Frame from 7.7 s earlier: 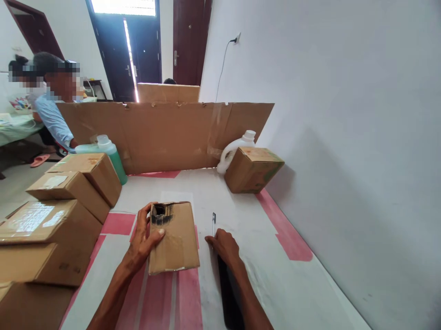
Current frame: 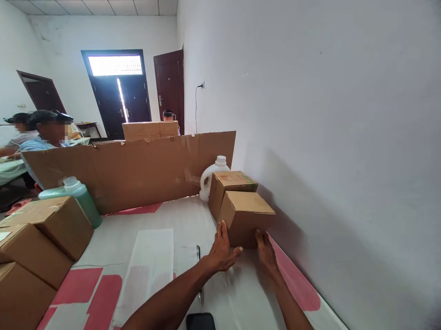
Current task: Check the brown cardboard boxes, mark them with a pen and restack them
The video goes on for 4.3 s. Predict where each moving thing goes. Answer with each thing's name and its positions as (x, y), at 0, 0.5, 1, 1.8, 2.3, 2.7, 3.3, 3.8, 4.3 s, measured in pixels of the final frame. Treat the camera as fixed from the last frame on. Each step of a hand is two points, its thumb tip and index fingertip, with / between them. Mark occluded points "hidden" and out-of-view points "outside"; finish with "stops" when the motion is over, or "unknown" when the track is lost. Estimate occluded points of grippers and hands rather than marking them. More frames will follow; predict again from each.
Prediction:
taped cardboard box with a damaged corner: hidden outside outside outside (127, 293) (131, 267) (133, 271) (125, 271) (135, 291)
left hand: (243, 250)/(225, 222) (238, 271)/(218, 231) unknown

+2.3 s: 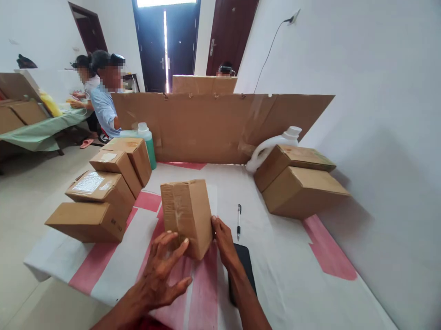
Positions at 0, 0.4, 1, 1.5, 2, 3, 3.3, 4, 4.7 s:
taped cardboard box with a damaged corner: (187, 216) (188, 202) (195, 204) (184, 203) (190, 217) (175, 243) (177, 244) (186, 245) (188, 246)
left hand: (185, 275)/(187, 243) (190, 234)/(189, 203) (185, 212)/(174, 179) (167, 184)/(173, 185) (173, 205)/(176, 207) (188, 208)/(174, 202) (193, 211)/(185, 203) (201, 221)/(191, 199) (201, 224)/(192, 200)
right hand: (212, 217)/(205, 223) (222, 215)/(209, 213) (226, 206)/(220, 197) (206, 198)/(207, 187) (207, 209)/(209, 203) (193, 218)/(204, 203) (196, 217)/(203, 203) (239, 211)/(246, 221) (223, 210)/(223, 215)

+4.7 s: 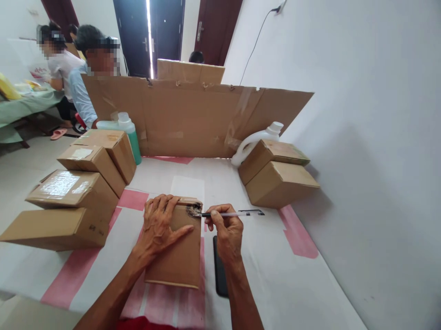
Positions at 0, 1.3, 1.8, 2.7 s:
taped cardboard box with a damaged corner: (176, 245) (180, 248) (170, 248) (166, 249)
black smartphone: (220, 270) (222, 263) (205, 252) (196, 244)
left hand: (190, 224)/(180, 200) (194, 222)/(185, 202) (184, 219)/(183, 203) (173, 212)/(183, 204)
right hand: (212, 210)/(212, 215) (217, 261)/(219, 259) (224, 235)/(191, 240) (212, 233)/(187, 232)

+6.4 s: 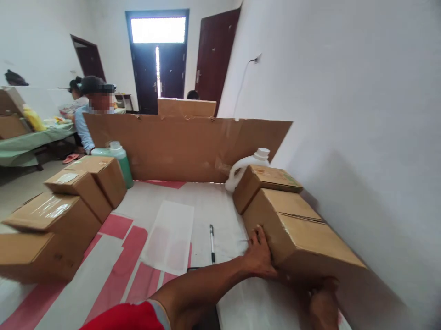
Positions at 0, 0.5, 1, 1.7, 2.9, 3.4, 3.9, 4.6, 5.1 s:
taped cardboard box with a damaged corner: (310, 247) hidden hidden (295, 252) stops
cardboard box with a black-circled hole: (34, 258) (34, 258) (92, 260) (147, 239) (156, 257) (156, 277) (155, 296) (158, 293) (157, 293)
black and white pen: (212, 243) (212, 243) (212, 243) (212, 243) (212, 243) (212, 243) (212, 243) (189, 242) (200, 235)
left hand: (305, 302)/(258, 231) (70, 276)/(46, 249) unknown

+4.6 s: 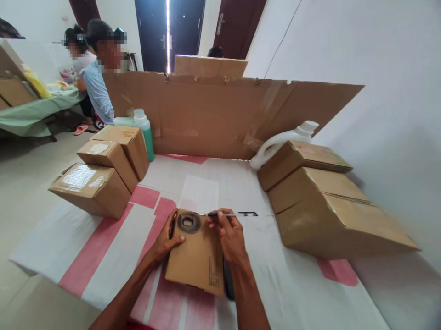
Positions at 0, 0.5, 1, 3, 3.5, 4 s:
cardboard box with a black-circled hole: (196, 252) (195, 252) (195, 249) hidden hidden (191, 231)
black and white pen: (231, 214) (243, 209) (236, 208) (239, 214) stops
black smartphone: (229, 280) (229, 280) (229, 280) (201, 227) (205, 227) (245, 269)
right hand: (222, 210)/(220, 213) (228, 206)/(227, 214) (238, 218)/(242, 223) (211, 219)/(194, 214) (214, 218)/(198, 215) (252, 253)/(241, 266)

